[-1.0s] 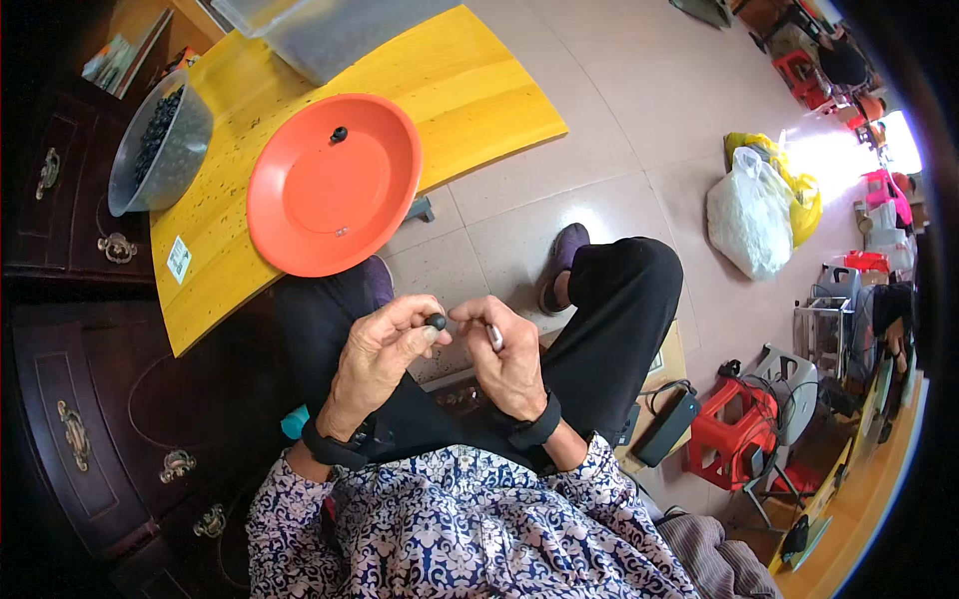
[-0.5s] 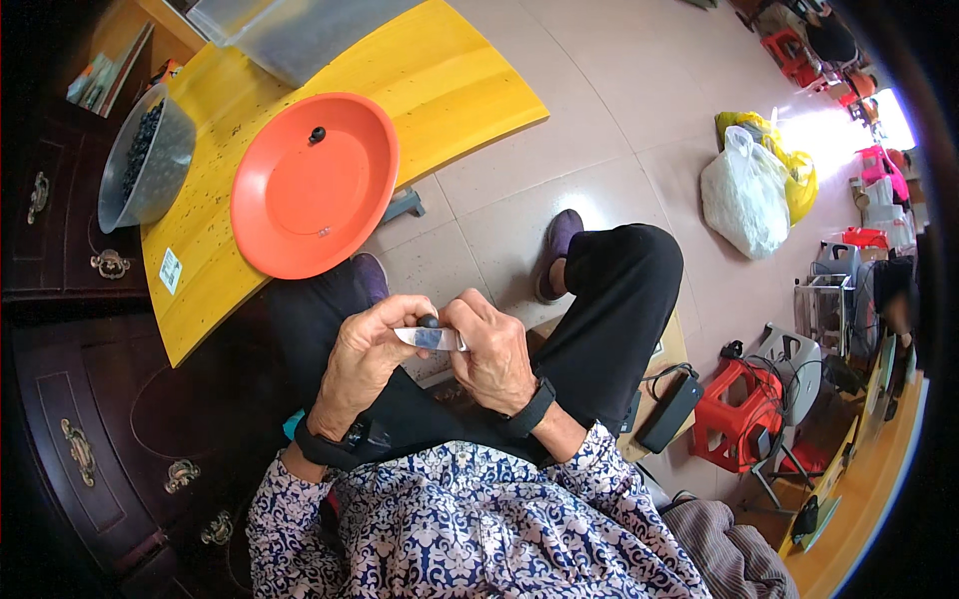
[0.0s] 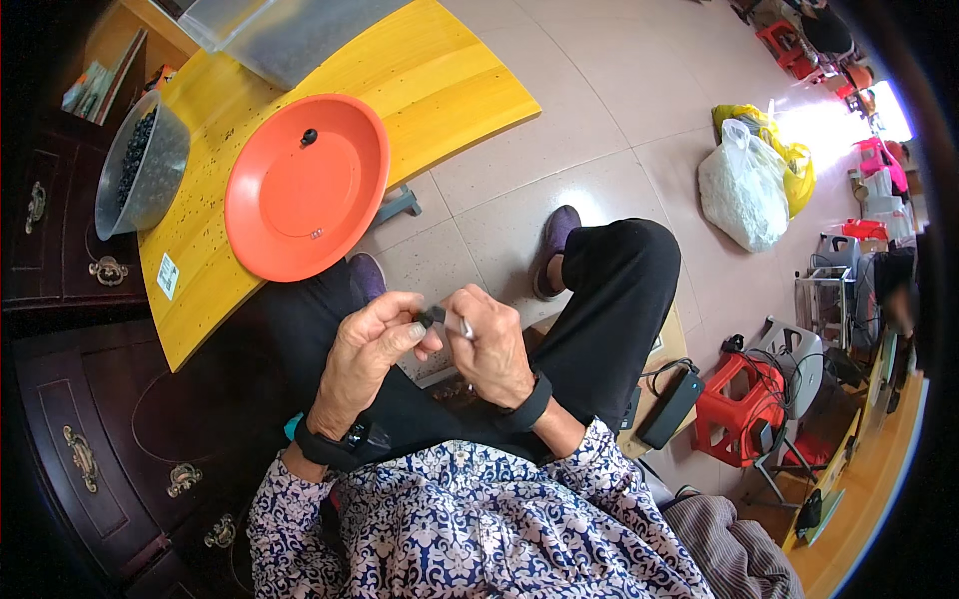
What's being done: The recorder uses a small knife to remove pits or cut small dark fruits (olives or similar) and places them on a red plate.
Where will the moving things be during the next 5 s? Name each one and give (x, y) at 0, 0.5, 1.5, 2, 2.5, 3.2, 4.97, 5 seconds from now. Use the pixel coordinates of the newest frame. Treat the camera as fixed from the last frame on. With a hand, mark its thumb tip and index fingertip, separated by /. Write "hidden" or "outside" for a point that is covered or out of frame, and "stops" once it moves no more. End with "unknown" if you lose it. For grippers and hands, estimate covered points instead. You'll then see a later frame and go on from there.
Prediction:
small knife with white handle: (465, 328) (491, 283) (501, 288) (437, 331) (434, 333) (502, 298) (489, 295) (491, 295)
small dark olive-like piece: (309, 136) (309, 136) (309, 136) (309, 136) (309, 136) (309, 136) (292, 142) (289, 143)
left hand: (420, 324)/(430, 309) (425, 323)/(434, 302) (429, 323)/(440, 305) (434, 325)/(442, 315) (435, 332)/(444, 318) (434, 335)/(445, 314) (293, 153)/(299, 142) (290, 155)/(298, 145)
right hand: (452, 323)/(450, 313) (440, 305)/(438, 321) (453, 305)/(448, 321) (452, 331)/(451, 316) (452, 331)/(451, 319) (452, 315)/(449, 326) (460, 307)/(455, 325) (461, 308)/(455, 325)

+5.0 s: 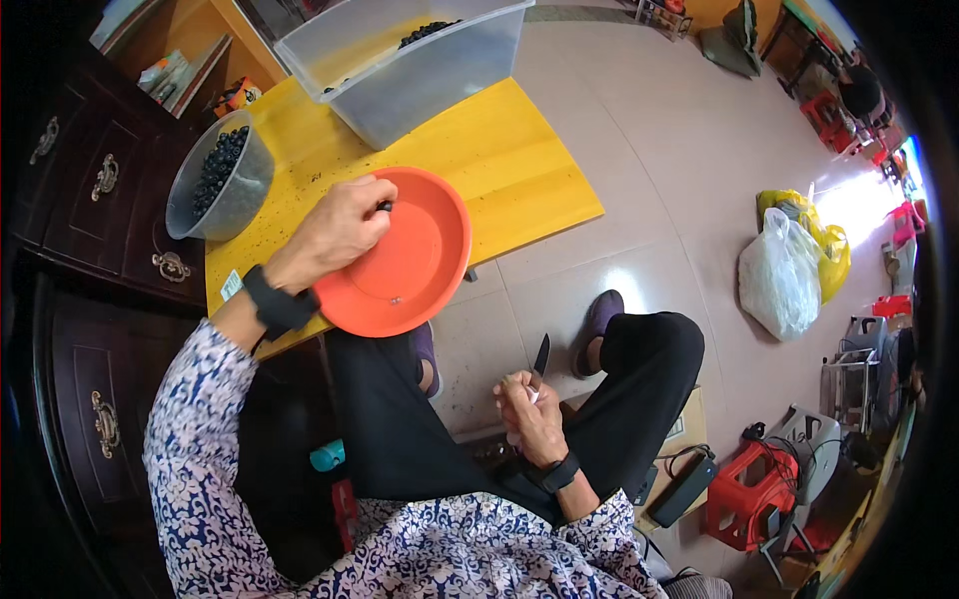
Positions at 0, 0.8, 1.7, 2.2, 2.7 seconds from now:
small dark olive-like piece: (385, 205) (488, 389) stops
left hand: (383, 215)/(390, 206) (483, 400)/(487, 378) (478, 394)/(485, 379) stops

